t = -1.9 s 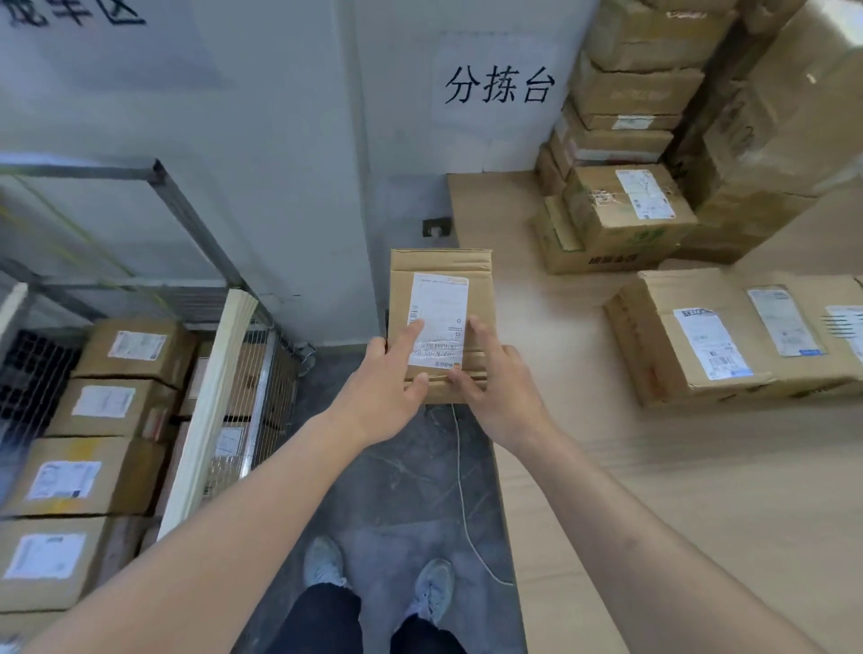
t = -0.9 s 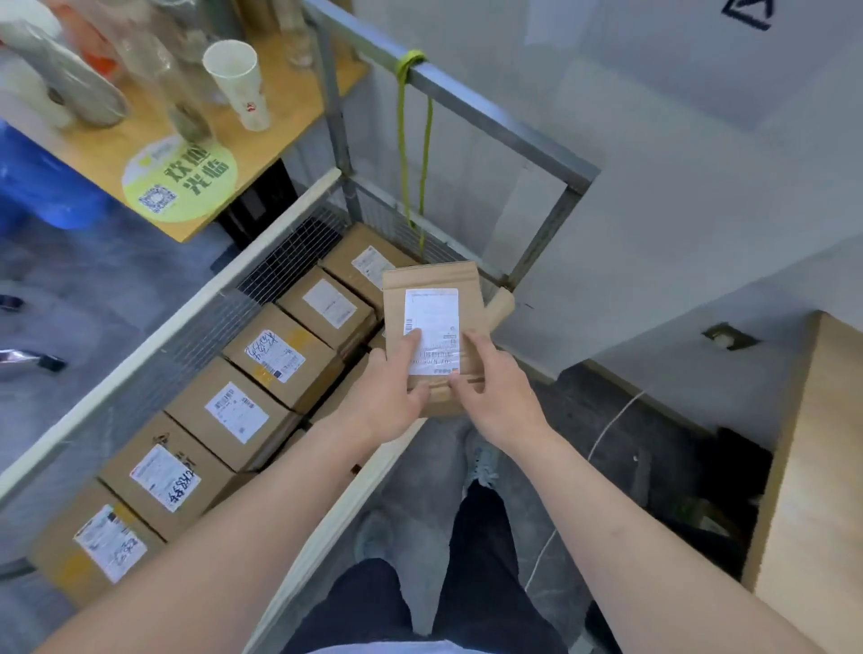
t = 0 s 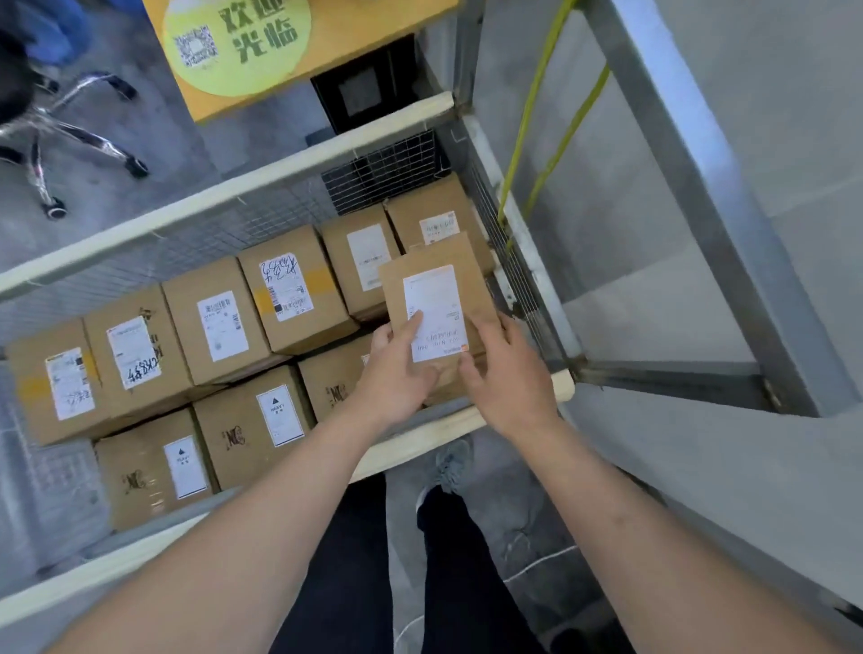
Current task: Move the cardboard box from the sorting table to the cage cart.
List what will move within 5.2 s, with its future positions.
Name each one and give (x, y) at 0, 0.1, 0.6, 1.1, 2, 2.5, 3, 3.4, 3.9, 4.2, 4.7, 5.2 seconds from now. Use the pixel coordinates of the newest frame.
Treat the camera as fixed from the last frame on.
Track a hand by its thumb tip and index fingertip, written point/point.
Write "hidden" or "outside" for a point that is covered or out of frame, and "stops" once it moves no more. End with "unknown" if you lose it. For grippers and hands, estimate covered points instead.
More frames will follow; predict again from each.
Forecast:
small cardboard box with pale white label: (437, 310) (441, 309) (465, 323) (476, 319) stops
left hand: (434, 363)/(414, 312) (439, 359)/(421, 312) (460, 364)/(442, 311) (470, 363)/(463, 324) (404, 351)/(414, 320) (318, 402)/(340, 353) outside unknown
right hand: (464, 353)/(472, 311) (468, 346)/(473, 307) (499, 359)/(481, 315) (478, 358)/(476, 321) (441, 349)/(440, 325) (397, 444)/(444, 375) unknown

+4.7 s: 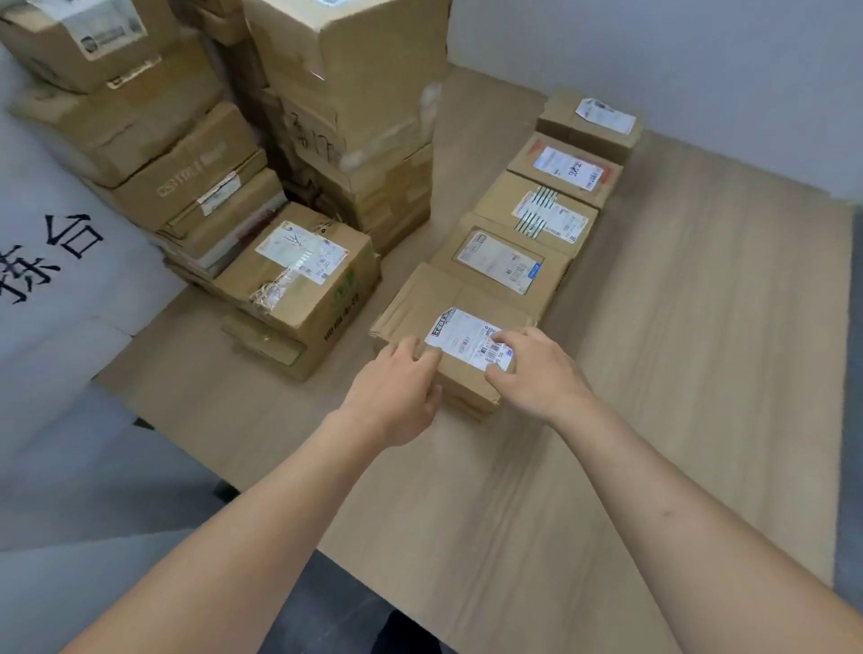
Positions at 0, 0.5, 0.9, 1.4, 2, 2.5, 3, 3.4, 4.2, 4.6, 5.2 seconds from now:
cardboard box with creased flap and barcode label: (452, 334) (443, 343) (423, 365) (414, 396) (299, 563) outside outside outside outside outside outside
left hand: (434, 384)/(430, 359) (432, 388)/(430, 371) (412, 409)/(401, 358) (413, 453)/(389, 393) (323, 647)/(256, 584) outside outside outside outside outside outside
right hand: (490, 363)/(492, 334) (486, 351)/(504, 326) (442, 394)/(459, 346) (435, 433)/(445, 374) (336, 610)/(317, 528) outside outside outside outside outside outside

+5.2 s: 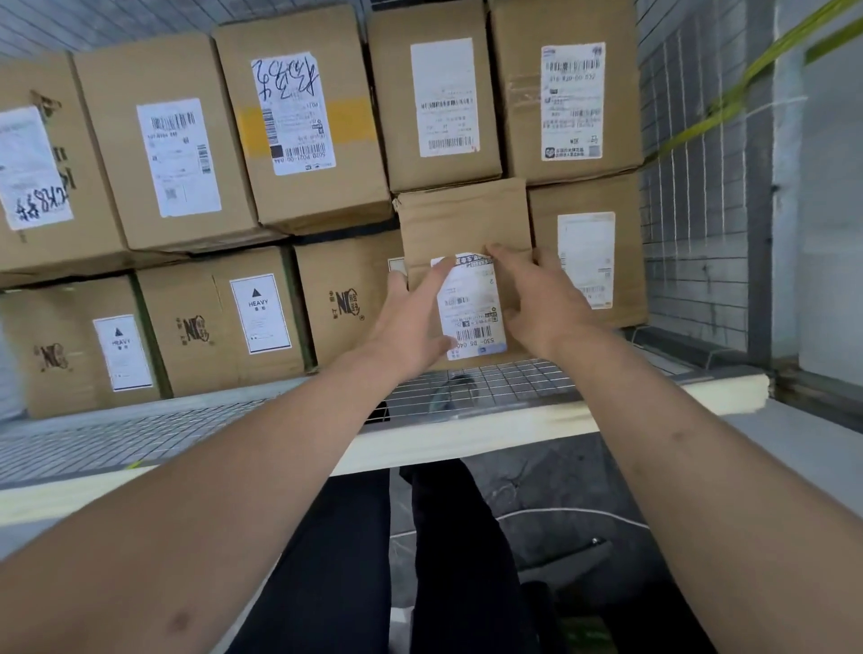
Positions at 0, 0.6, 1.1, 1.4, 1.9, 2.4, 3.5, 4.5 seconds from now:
left hand: (451, 341)/(448, 256) (450, 327)/(455, 257) (445, 313)/(456, 258) (458, 333)/(459, 243) unknown
right hand: (517, 310)/(491, 241) (498, 307)/(494, 250) (504, 293)/(504, 247) (521, 313)/(536, 248) unknown

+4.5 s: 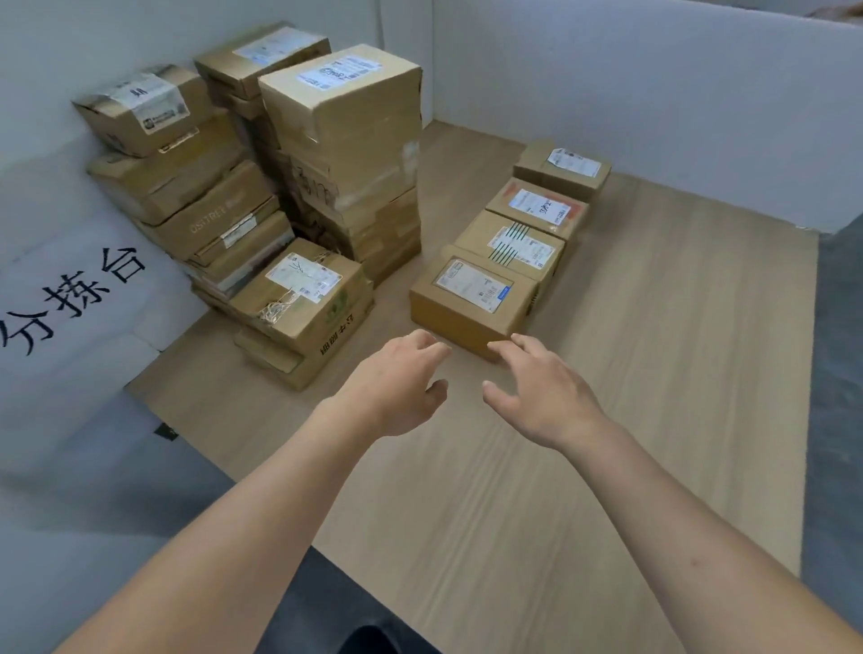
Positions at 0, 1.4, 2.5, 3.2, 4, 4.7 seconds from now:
cardboard box with framed blue-cornered label: (472, 297) (437, 308) (406, 333) (218, 515) outside outside
left hand: (446, 379)/(446, 350) (426, 336)/(425, 303) (390, 374)/(379, 316) (212, 583)/(162, 519) outside outside
right hand: (484, 380)/(492, 342) (445, 331)/(464, 308) (412, 372)/(437, 315) (245, 565)/(245, 476) outside outside

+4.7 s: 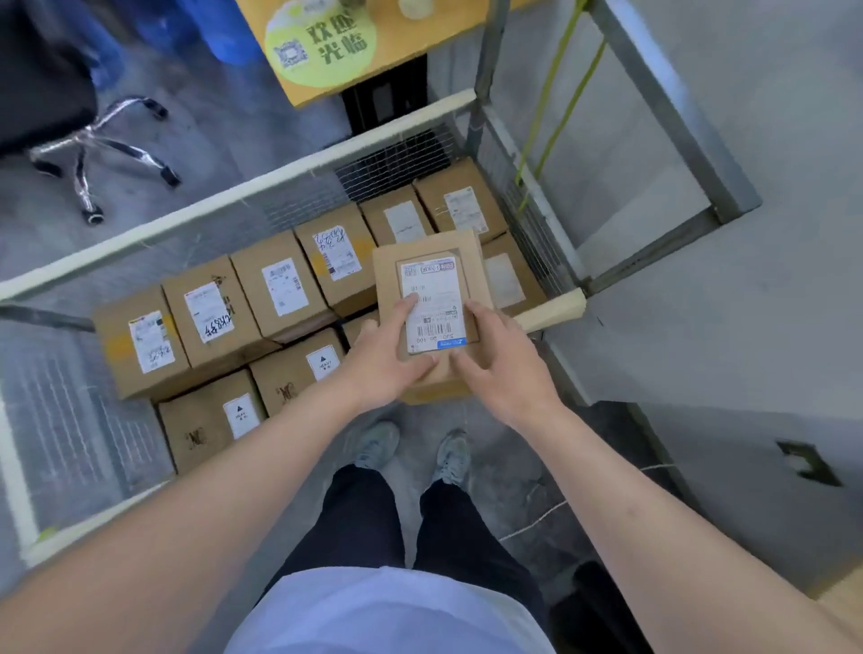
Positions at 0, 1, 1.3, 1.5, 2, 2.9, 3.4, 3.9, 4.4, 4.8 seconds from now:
cardboard box with framed blue-cornered label: (434, 310) (370, 316) (376, 326) (377, 328) (381, 333) (371, 341) (371, 341) (371, 341) hidden hidden
left hand: (435, 352)/(411, 291) (372, 332)/(353, 306) (378, 358)/(357, 309) (376, 360)/(356, 313) (374, 357)/(363, 318) (339, 289)/(335, 243) (323, 204)/(344, 111) (407, 420)/(608, 247) unknown
right hand: (456, 348)/(470, 298) (395, 325)/(389, 301) (401, 341)/(390, 305) (385, 339)/(386, 307) (391, 338)/(390, 323) (354, 281)/(359, 244) (353, 210)/(385, 115) (435, 533)/(727, 336) unknown

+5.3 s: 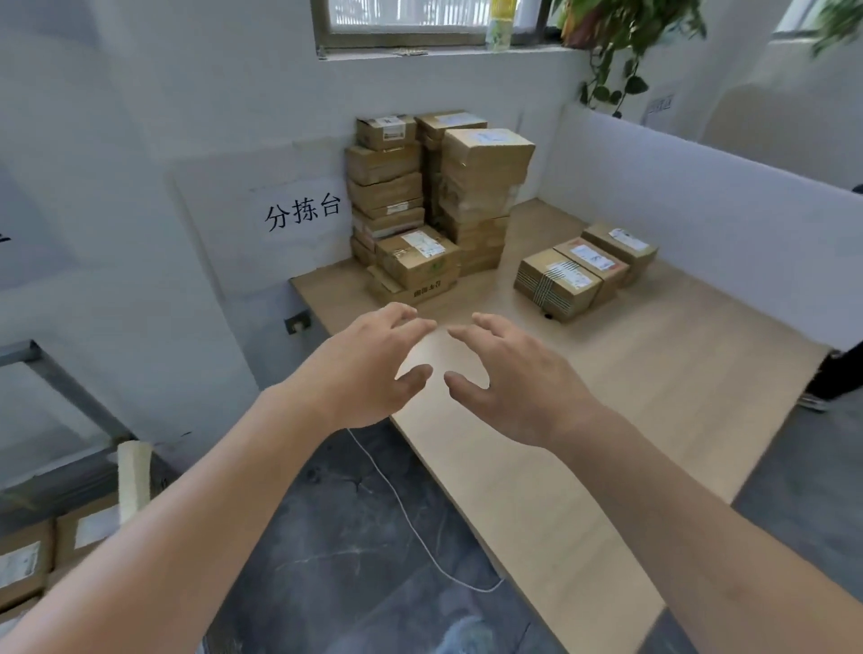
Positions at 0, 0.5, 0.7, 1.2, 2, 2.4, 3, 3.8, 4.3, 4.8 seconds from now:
cardboard box with green striped tape: (557, 283) (557, 283) (557, 283) (557, 283) (557, 283) (557, 283) (557, 283) (566, 304) (602, 285) (659, 279)
left hand: (432, 363)/(437, 313) (543, 379)/(546, 323) (622, 390)/(616, 334) (861, 421)/(838, 366) (730, 302)/(711, 278) (671, 289)/(651, 273) (595, 290)/(577, 280) (599, 305)/(578, 291) (649, 289)/(625, 269) (737, 297)/(704, 264)
right hand: (446, 367)/(450, 317) (560, 375)/(560, 320) (646, 385)/(639, 330) outside (759, 303)/(738, 277) (691, 289)/(671, 272) (607, 280)/(593, 274) (603, 301)/(590, 283) (653, 286)/(639, 261) (741, 287)/(724, 249)

